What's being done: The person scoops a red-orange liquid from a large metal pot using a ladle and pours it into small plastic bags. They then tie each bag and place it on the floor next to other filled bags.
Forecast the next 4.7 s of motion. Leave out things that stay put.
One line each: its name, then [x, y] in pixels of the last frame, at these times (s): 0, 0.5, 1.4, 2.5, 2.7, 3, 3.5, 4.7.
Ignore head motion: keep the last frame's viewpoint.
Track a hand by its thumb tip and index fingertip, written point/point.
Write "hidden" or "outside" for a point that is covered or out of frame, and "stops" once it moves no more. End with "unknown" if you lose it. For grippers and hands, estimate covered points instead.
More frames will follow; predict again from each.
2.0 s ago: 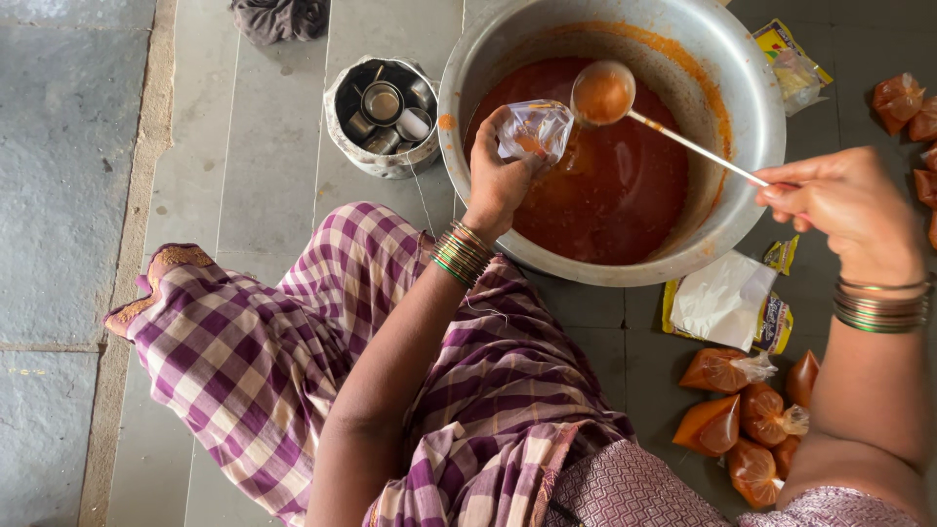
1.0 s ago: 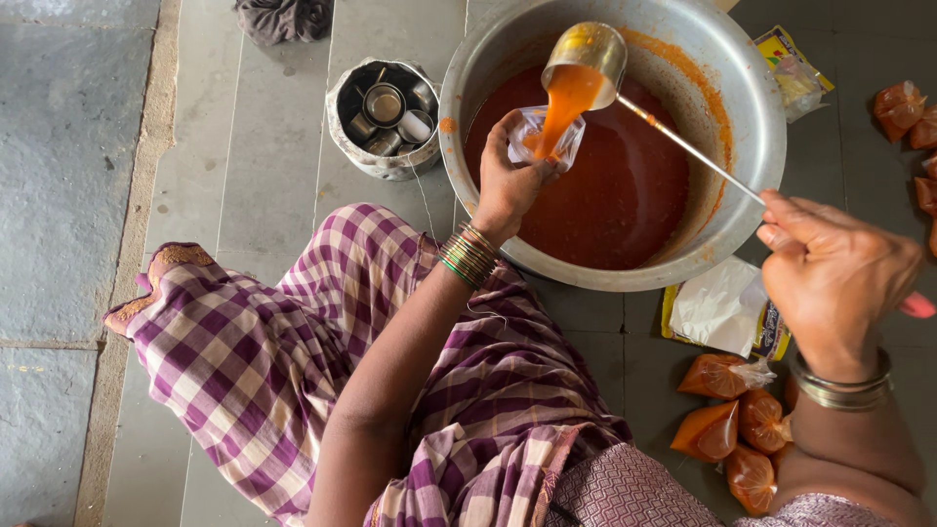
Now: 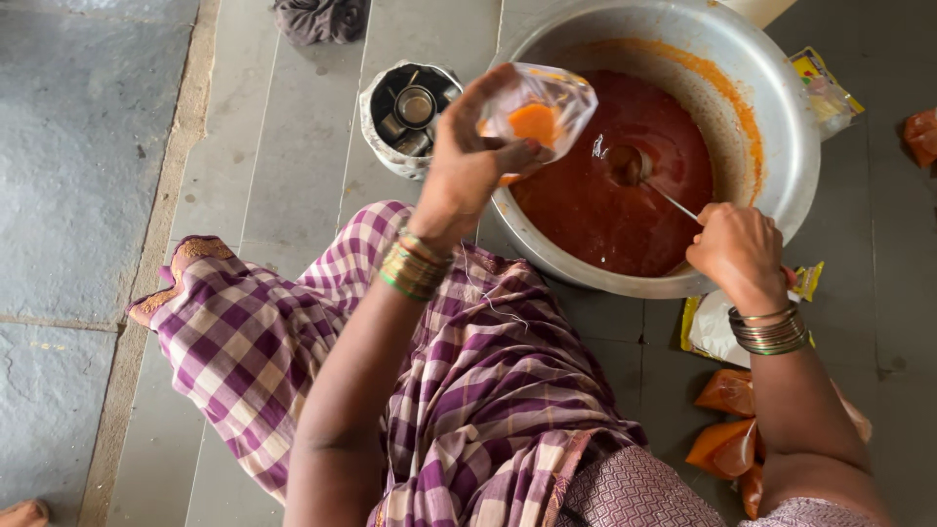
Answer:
small clear plastic bag of orange sauce: [536, 117] [362, 165] [328, 209] [337, 204] [338, 202] [335, 206] [329, 196] [328, 217]
left hand: [529, 150]/[507, 72] [364, 189]/[331, 134] [331, 231]/[308, 183] [286, 215]/[291, 198] [297, 211]/[293, 189] [308, 199]/[307, 193] [306, 194]/[308, 190] [310, 194]/[304, 165]
right hand: [698, 243]/[701, 232] [698, 223]/[719, 206] [333, 188]/[342, 180] [364, 175]/[357, 169] [358, 165]/[359, 163] [362, 173]/[363, 173] [343, 184]/[346, 145] [332, 193]/[331, 183]

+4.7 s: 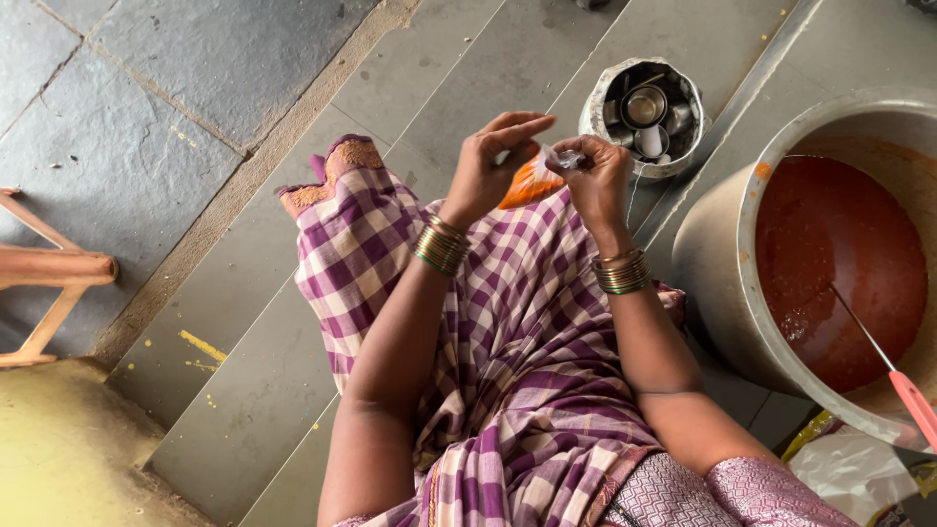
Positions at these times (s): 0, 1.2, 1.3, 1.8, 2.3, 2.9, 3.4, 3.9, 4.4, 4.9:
small clear plastic bag of orange sauce: [533, 179] [564, 165] [562, 174] [566, 201] [585, 240] [540, 165] [483, 113] [562, 145] [530, 118] [552, 135]
thin white thread: [632, 198] [632, 198] [653, 236] [667, 196] [601, 180] [590, 183] [529, 197] [594, 237] [587, 241] hidden
left hand: [533, 150]/[548, 121] [566, 169]/[542, 178] [551, 163]/[540, 177] [565, 217]/[557, 209] [579, 234]/[586, 230] [541, 166]/[527, 176] [485, 122]/[485, 124] [554, 169]/[559, 168] [525, 155]/[534, 158] [541, 170]/[544, 165]
right hand: [547, 157]/[553, 149] [612, 276]/[632, 285] [600, 290]/[617, 298] [652, 161]/[646, 170] [601, 155]/[602, 159] [593, 179]/[593, 189] [558, 210]/[547, 204] [496, 246]/[487, 229] [510, 254]/[502, 261] [502, 255]/[497, 258]

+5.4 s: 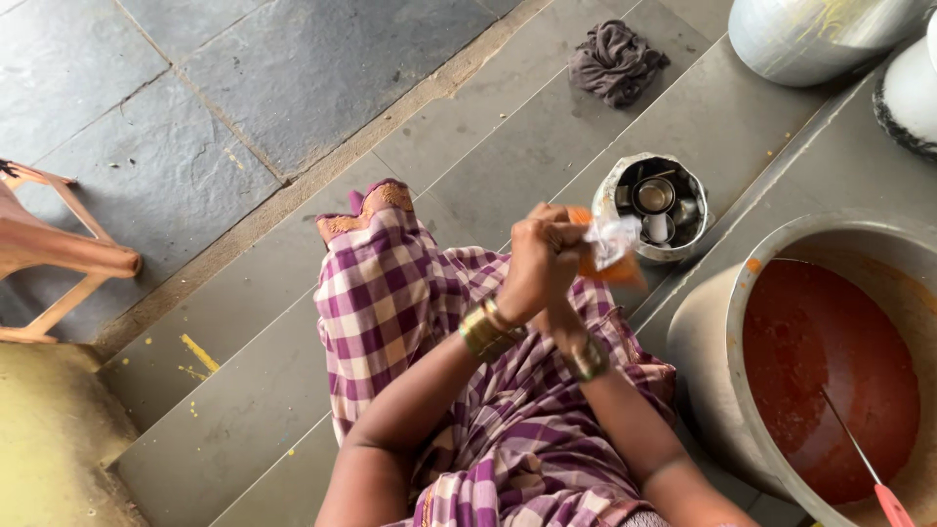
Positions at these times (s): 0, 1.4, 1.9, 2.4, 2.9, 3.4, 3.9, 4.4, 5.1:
small clear plastic bag of orange sauce: [608, 252] [614, 304] [577, 299] [567, 255] [564, 211] [623, 241] [630, 308] [599, 303] [594, 227]
left hand: [580, 239]/[584, 234] [570, 272]/[557, 273] [553, 262]/[564, 265] [540, 243]/[542, 263] [551, 248]/[569, 241] [574, 260]/[573, 263] [584, 278]/[587, 276] [565, 268]/[576, 274] [572, 258]/[575, 269]
right hand: [525, 288]/[513, 289] [552, 279]/[545, 285] [600, 269]/[583, 269] [604, 280]/[590, 285] [574, 308]/[571, 318] [544, 309]/[543, 314] [554, 288]/[555, 291] [573, 283]/[572, 287] [539, 319]/[542, 324]

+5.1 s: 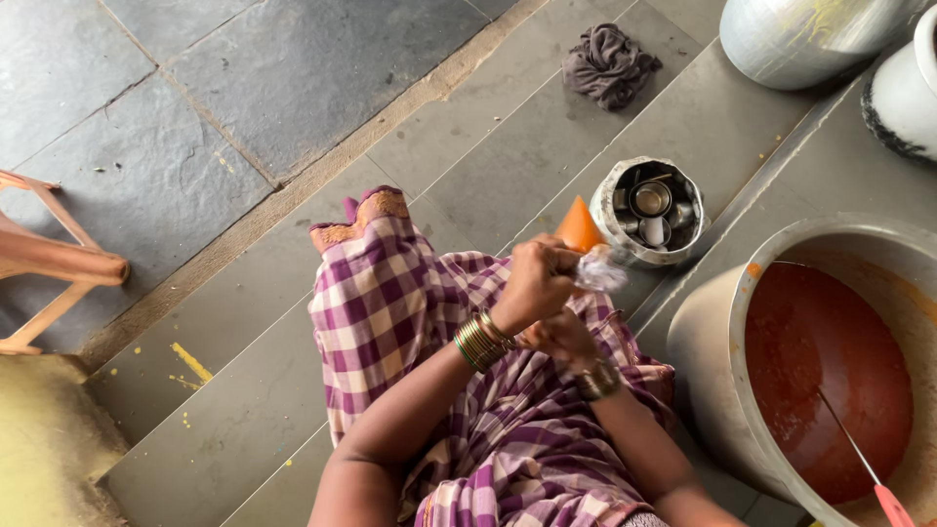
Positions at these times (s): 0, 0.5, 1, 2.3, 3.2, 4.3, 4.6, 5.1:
small clear plastic bag of orange sauce: [584, 239] [616, 299] [586, 311] [572, 305] [569, 289] [497, 237] [504, 232] [594, 328]
left hand: [563, 269]/[566, 280] [578, 287]/[585, 281] [555, 281]/[565, 283] [552, 280]/[568, 274] [551, 286]/[559, 291] [497, 247]/[498, 248] [492, 236]/[492, 236] [588, 315]/[578, 310]
right hand: [530, 329]/[534, 335] [540, 316]/[540, 319] [571, 295]/[567, 291] [593, 290]/[594, 300] [591, 292]/[587, 296] [557, 306]/[544, 299] [557, 305]/[566, 264] [597, 317]/[597, 276]

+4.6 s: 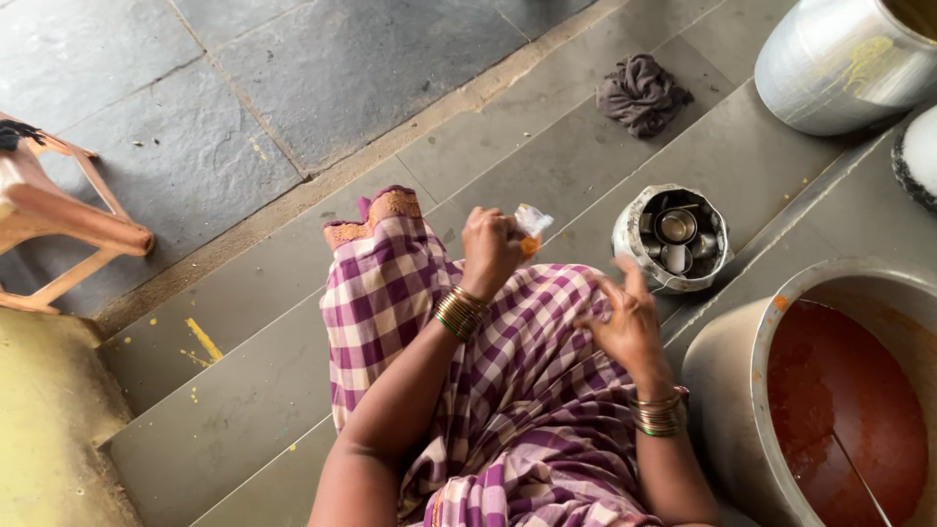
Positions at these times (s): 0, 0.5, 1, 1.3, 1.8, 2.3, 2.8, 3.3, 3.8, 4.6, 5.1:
small clear plastic bag of orange sauce: [529, 234] [607, 336] [763, 508] outside outside outside outside outside stops
thin white thread: hidden hidden [693, 398] [688, 472] [665, 454] stops
left hand: [515, 237]/[515, 237] [605, 325]/[596, 319] [640, 396]/[675, 393] [608, 286]/[622, 284] [580, 236]/[587, 231] [570, 226]/[570, 217] [566, 219]/[568, 212] [564, 221]/[562, 214] [561, 226]/[560, 216] stops
right hand: [572, 313]/[586, 274] [615, 328]/[622, 286] outside outside outside outside outside outside outside outside outside

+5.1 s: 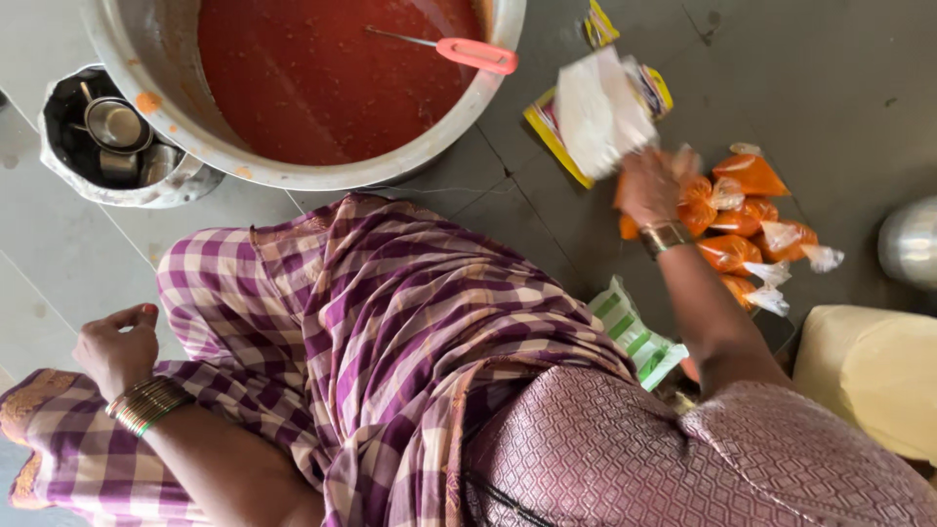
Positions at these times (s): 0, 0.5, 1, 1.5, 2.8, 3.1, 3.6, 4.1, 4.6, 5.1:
tied bag of orange sauce: [669, 171] [648, 200] [648, 200] hidden hidden hidden hidden hidden hidden hidden
yellow packet with stack of plastic bags: [600, 114] [611, 129] [601, 162] [601, 162] hidden hidden hidden hidden hidden hidden
empty translucent plastic bag: hidden hidden [659, 44] [247, 361] [163, 317] [157, 339] [175, 289] [156, 248] [152, 236] [151, 262]
left hand: [154, 309]/[140, 309] [153, 304]/[144, 302] [127, 311]/[112, 300] [169, 365]/[146, 295] [187, 333]/[129, 333] [171, 335]/[139, 331] [209, 318]/[148, 308] [179, 312]/[162, 298] [179, 280]/[137, 270] [198, 281]/[178, 262]
right hand: [623, 196]/[630, 164] [617, 152]/[629, 140] [647, 75]/[648, 61] [283, 366]/[274, 356] [183, 296]/[179, 288] [182, 345]/[172, 332] [168, 297]/[176, 296] [181, 311]/[176, 290] [182, 268]/[172, 257] [179, 278]/[163, 277]

